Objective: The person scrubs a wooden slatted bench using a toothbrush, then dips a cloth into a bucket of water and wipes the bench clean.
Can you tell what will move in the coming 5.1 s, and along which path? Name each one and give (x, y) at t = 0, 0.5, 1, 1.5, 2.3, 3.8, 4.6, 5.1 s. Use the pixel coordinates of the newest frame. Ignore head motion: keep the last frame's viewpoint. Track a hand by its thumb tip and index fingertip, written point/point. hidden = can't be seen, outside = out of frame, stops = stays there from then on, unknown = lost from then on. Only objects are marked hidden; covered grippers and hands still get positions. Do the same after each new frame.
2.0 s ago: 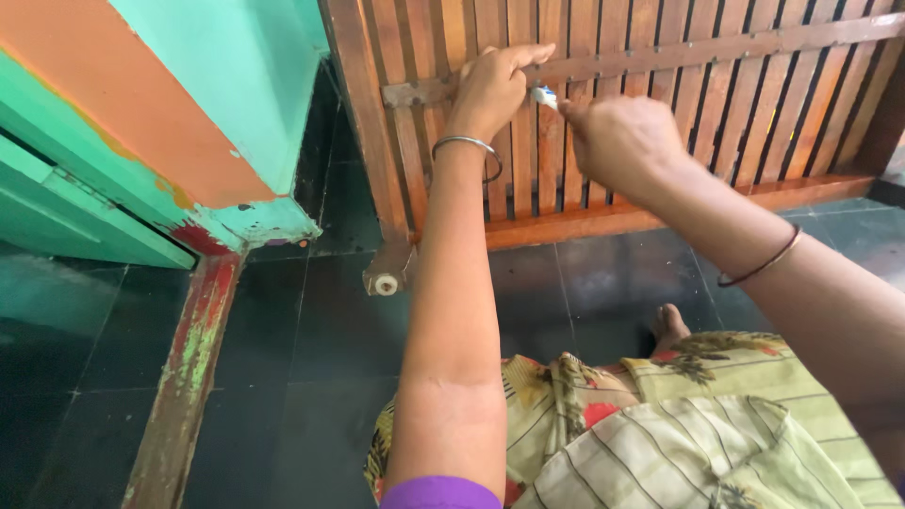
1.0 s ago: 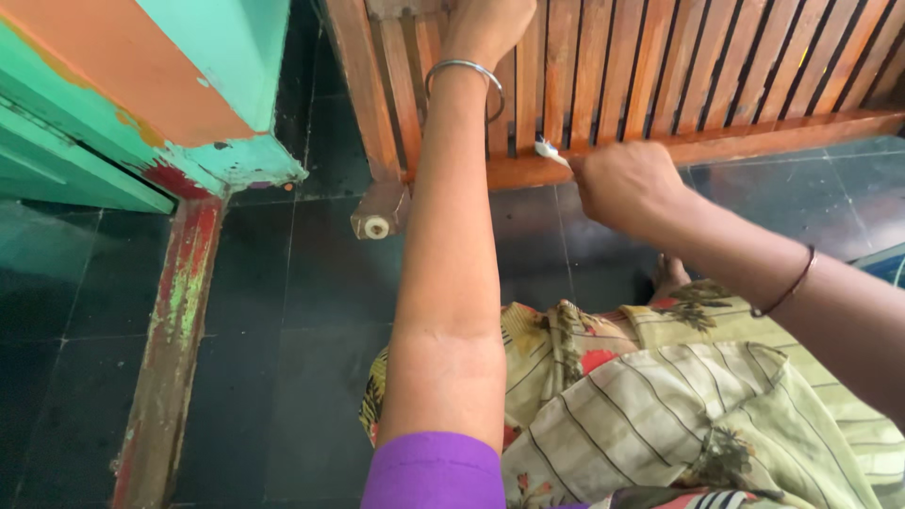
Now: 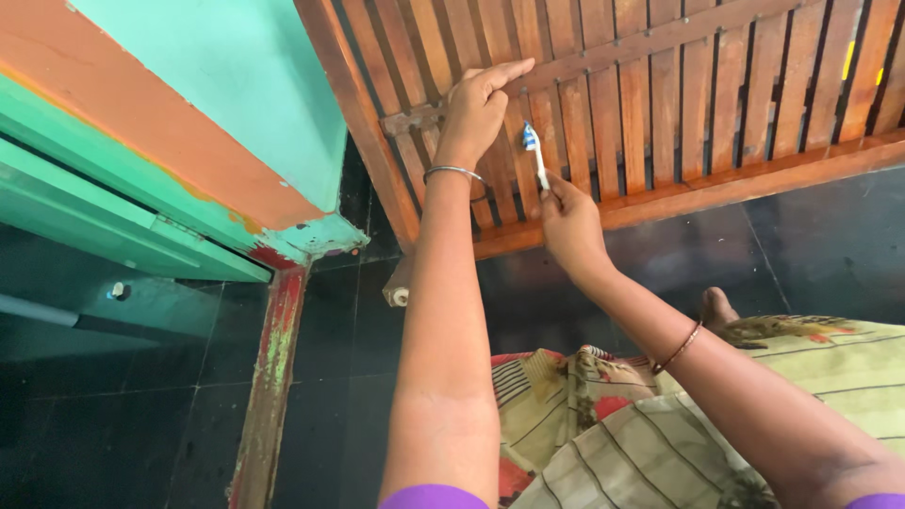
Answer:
white toothbrush with blue bristles: (542, 170) (536, 150) (565, 212) (560, 206) (563, 171) (524, 145) (536, 201) (544, 204)
left hand: (498, 94)/(530, 61) (494, 91)/(526, 61) (504, 75)/(518, 65) (502, 92)/(537, 66) (497, 97)/(527, 69) (474, 100)/(500, 78) (475, 71)/(472, 87) (478, 99)/(502, 79)
right hand: (538, 188)/(538, 167) (547, 188)/(551, 169) (572, 232)/(579, 231) (570, 202)/(574, 203) (576, 193)/(579, 185) (527, 165)/(527, 139) (535, 199)/(535, 194) (564, 227)/(547, 201)

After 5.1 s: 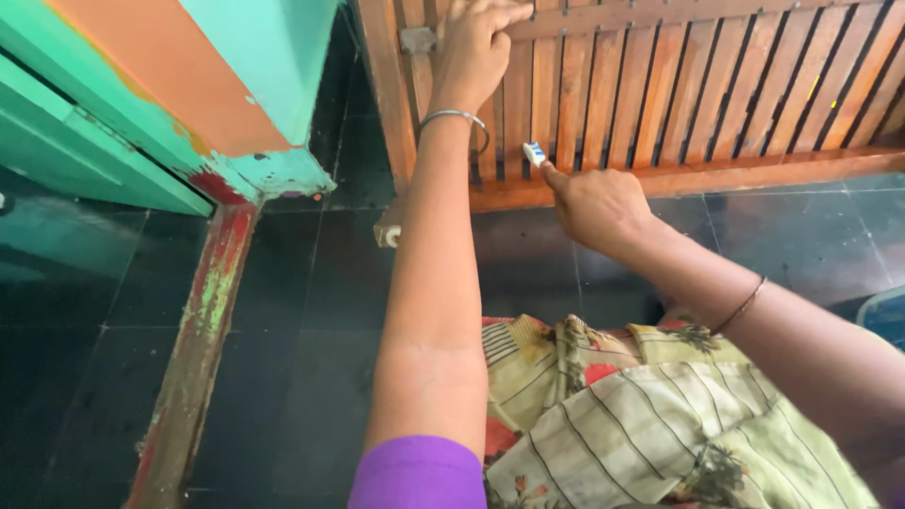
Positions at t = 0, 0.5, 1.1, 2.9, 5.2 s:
white toothbrush with blue bristles: (547, 168) (574, 56) (563, 128) (565, 124) (764, 125)
right hand: (566, 196)/(550, 165) (592, 97)/(571, 87) (576, 148)/(566, 124) (576, 142)/(566, 131) (714, 146)/(720, 122)

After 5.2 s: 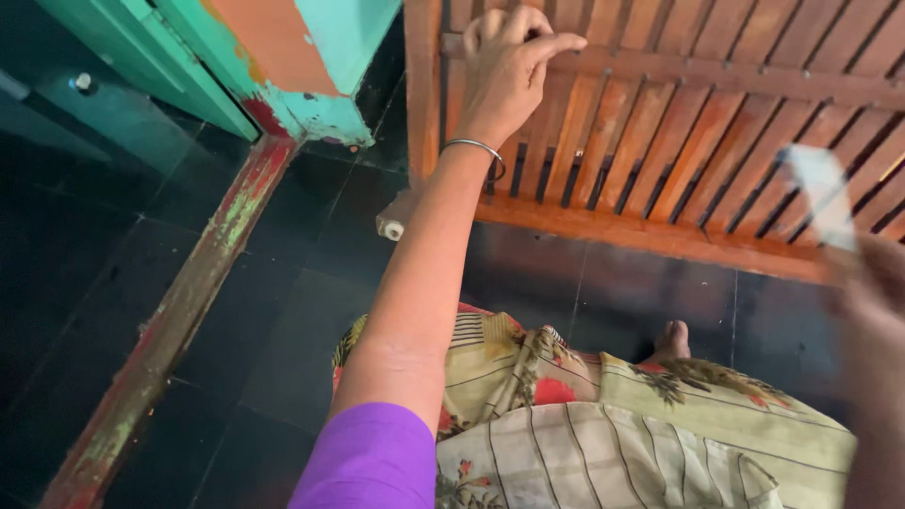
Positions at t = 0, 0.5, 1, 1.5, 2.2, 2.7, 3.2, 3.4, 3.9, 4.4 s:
white toothbrush with blue bristles: (834, 226) (576, 140) (526, 168) (539, 150) (533, 215) (532, 233) (546, 212) (553, 169) (565, 137) (532, 143)
left hand: (546, 50)/(578, 47) (561, 69)/(583, 68) (567, 64)/(588, 68) (567, 61)/(590, 62) (542, 50)/(530, 69) unknown
right hand: (777, 233)/(788, 210) (577, 178)/(586, 152) (518, 169)/(520, 160) (535, 164)/(528, 170) (531, 221)/(521, 234) (536, 223)/(523, 232) (551, 219)/(562, 227) (565, 175)/(582, 182) (564, 161)/(585, 170) (527, 138)/(532, 149)

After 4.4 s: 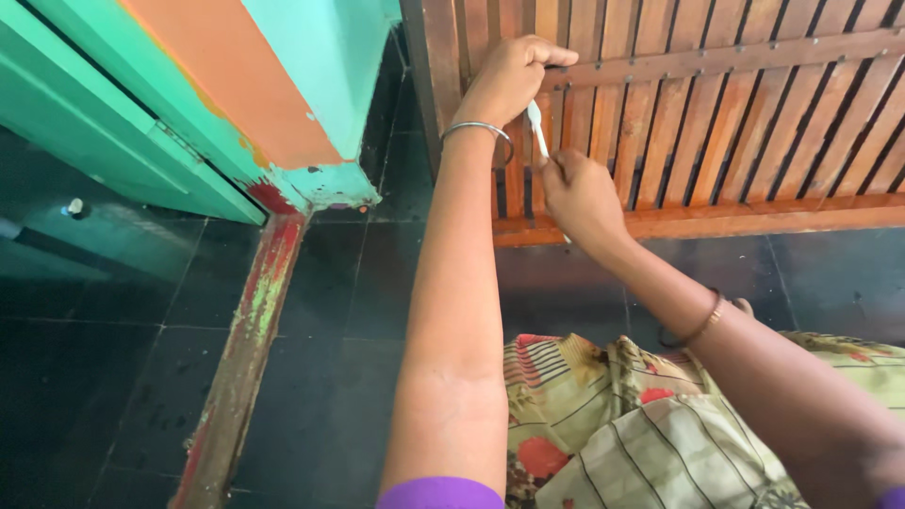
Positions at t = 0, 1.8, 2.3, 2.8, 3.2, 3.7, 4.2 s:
white toothbrush with blue bristles: (546, 158) (540, 238) (534, 202) (525, 180) (535, 147) (539, 107) (545, 185)
right hand: (541, 155)/(546, 165) (536, 220)/(522, 241) (535, 215)/(547, 221) (539, 195)/(562, 196) (548, 140)/(572, 136) (551, 145)/(572, 151) (544, 183)/(538, 204)

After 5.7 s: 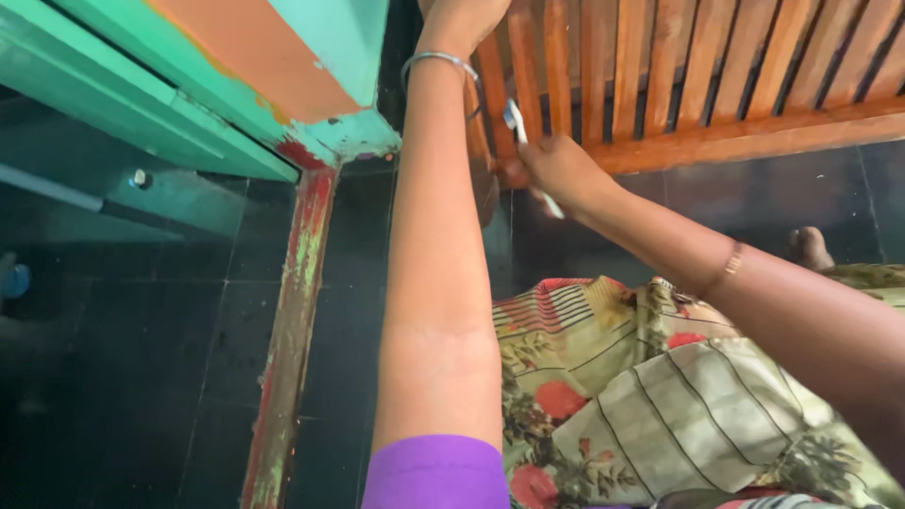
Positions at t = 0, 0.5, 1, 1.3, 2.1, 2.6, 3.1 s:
white toothbrush with blue bristles: (530, 156) (532, 140) (515, 149) (518, 94) (482, 119) (472, 109) (474, 114)
right hand: (519, 138)/(512, 165) (563, 162)/(572, 160) (535, 155)/(554, 145) (550, 90)/(566, 90) (474, 107)/(469, 136) (476, 113)/(479, 141) (466, 78)/(449, 106)

